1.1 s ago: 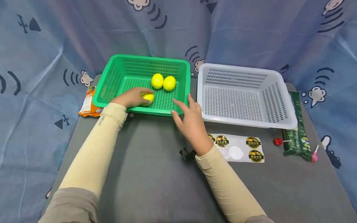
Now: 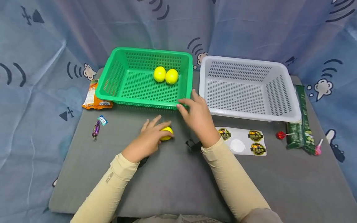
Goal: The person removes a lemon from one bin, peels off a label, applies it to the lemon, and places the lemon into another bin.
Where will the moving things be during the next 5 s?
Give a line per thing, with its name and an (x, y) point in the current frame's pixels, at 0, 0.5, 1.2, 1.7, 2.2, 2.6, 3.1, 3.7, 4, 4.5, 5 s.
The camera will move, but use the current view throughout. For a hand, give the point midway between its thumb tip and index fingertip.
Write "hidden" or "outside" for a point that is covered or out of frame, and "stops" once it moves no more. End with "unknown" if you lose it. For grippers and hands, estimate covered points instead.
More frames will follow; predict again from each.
yellow lemon: (165, 133) (161, 115) (161, 115) (161, 115) (168, 116) (172, 117) (192, 130) (189, 132) (188, 128) (184, 126) (184, 130)
round black and gold sticker: (210, 133) (210, 133) (212, 133) (214, 135) (221, 135) (206, 132) (196, 132) (191, 134) (190, 131) (188, 128) (187, 131)
left hand: (175, 139) (214, 136) stops
right hand: (187, 104) (227, 130) (226, 134) (228, 137) (234, 139) (219, 137) (210, 135) (210, 137) (195, 132) (194, 128) (193, 126)

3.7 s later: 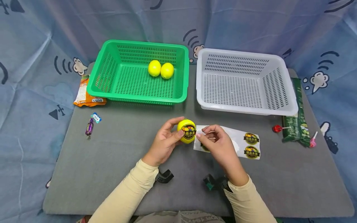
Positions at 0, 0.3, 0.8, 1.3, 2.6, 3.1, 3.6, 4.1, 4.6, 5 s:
yellow lemon: (186, 131) (185, 128) (182, 125) (183, 129) (180, 124) (180, 125) (179, 126) (174, 122) (199, 103) (226, 88)
round black and gold sticker: (189, 131) (187, 129) (185, 125) (185, 129) (181, 124) (182, 125) (180, 127) (175, 121) (200, 96) (231, 84)
left hand: (191, 124) (189, 121) (186, 120) (189, 123) (186, 123) (185, 123) (183, 122) (177, 118) (203, 94) (237, 79)
right hand: (207, 133) (192, 129) (191, 125) (190, 123) (189, 124) (190, 122) (188, 122) (223, 111) (242, 108) (243, 108)

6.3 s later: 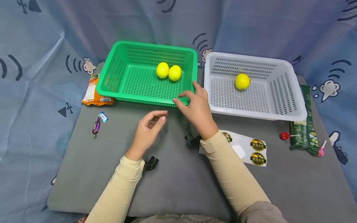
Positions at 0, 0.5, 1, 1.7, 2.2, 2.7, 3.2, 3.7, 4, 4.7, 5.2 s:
yellow lemon: (162, 71) (164, 71) (159, 73) (163, 65) (169, 128) (166, 124) (166, 124) (166, 124) (166, 124) (180, 124) (194, 134)
round black and gold sticker: (215, 149) (215, 149) (215, 149) (215, 149) (215, 149) (215, 149) (215, 149) (217, 146) (222, 146) (209, 140) (199, 138)
left hand: (172, 112) (170, 71) (168, 74) (170, 68) (178, 126) (213, 143) (221, 146) (222, 144) (214, 139) (188, 124) (200, 130)
right hand: (185, 98) (184, 104) (184, 104) (185, 104) (186, 101) (235, 128) (232, 146) (230, 147) (235, 147) (221, 142) (212, 139)

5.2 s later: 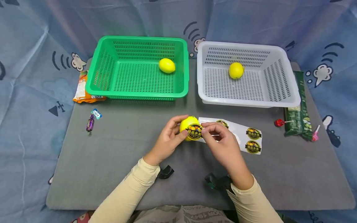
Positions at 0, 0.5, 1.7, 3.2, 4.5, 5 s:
yellow lemon: (189, 128) (191, 130) (191, 128) (195, 129) (189, 127) (179, 120)
round black and gold sticker: (194, 131) (193, 132) (192, 130) (197, 129) (191, 128) (180, 118)
left hand: (195, 124) (193, 123) (191, 123) (196, 124) (188, 122) (180, 113)
right hand: (207, 132) (210, 130) (199, 117) (197, 122) (199, 117) (251, 97)

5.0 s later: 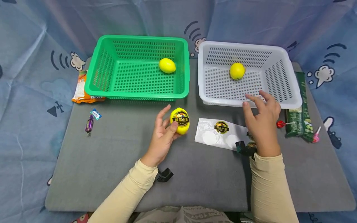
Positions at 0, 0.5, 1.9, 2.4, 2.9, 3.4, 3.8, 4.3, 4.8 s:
yellow lemon: (180, 121) (206, 94) (256, 81) stops
yellow lemon: (167, 66) (167, 66) (167, 66) (167, 66) (167, 66) (170, 68) (168, 59) (166, 122) (172, 133)
round black and gold sticker: (180, 119) (208, 91) hidden hidden hidden hidden hidden hidden hidden
left hand: (181, 114) (211, 89) (218, 91) (177, 114) (160, 76) (179, 63) (180, 58) (178, 125) (185, 137)
right hand: (252, 98) (250, 101) (251, 100) (189, 86) (178, 95) stops

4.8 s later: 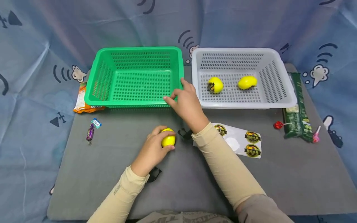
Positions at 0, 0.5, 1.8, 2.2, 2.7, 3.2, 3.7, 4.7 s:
yellow lemon: (168, 138) (166, 137) (166, 137) (166, 137) (166, 137) (169, 136) (185, 129) (189, 136)
round black and gold sticker: (220, 130) (220, 130) (211, 137) (227, 133) (221, 129) (200, 129) (196, 130) (192, 139)
white sticker sheet: (230, 139) (226, 139) (216, 143) (218, 137) stops
left hand: (182, 141) (214, 139) (222, 135) (221, 134) (185, 129) (183, 133) (195, 129) (191, 129)
right hand: (175, 101) (229, 118) (226, 136) (241, 134) (235, 133) (214, 132) stops

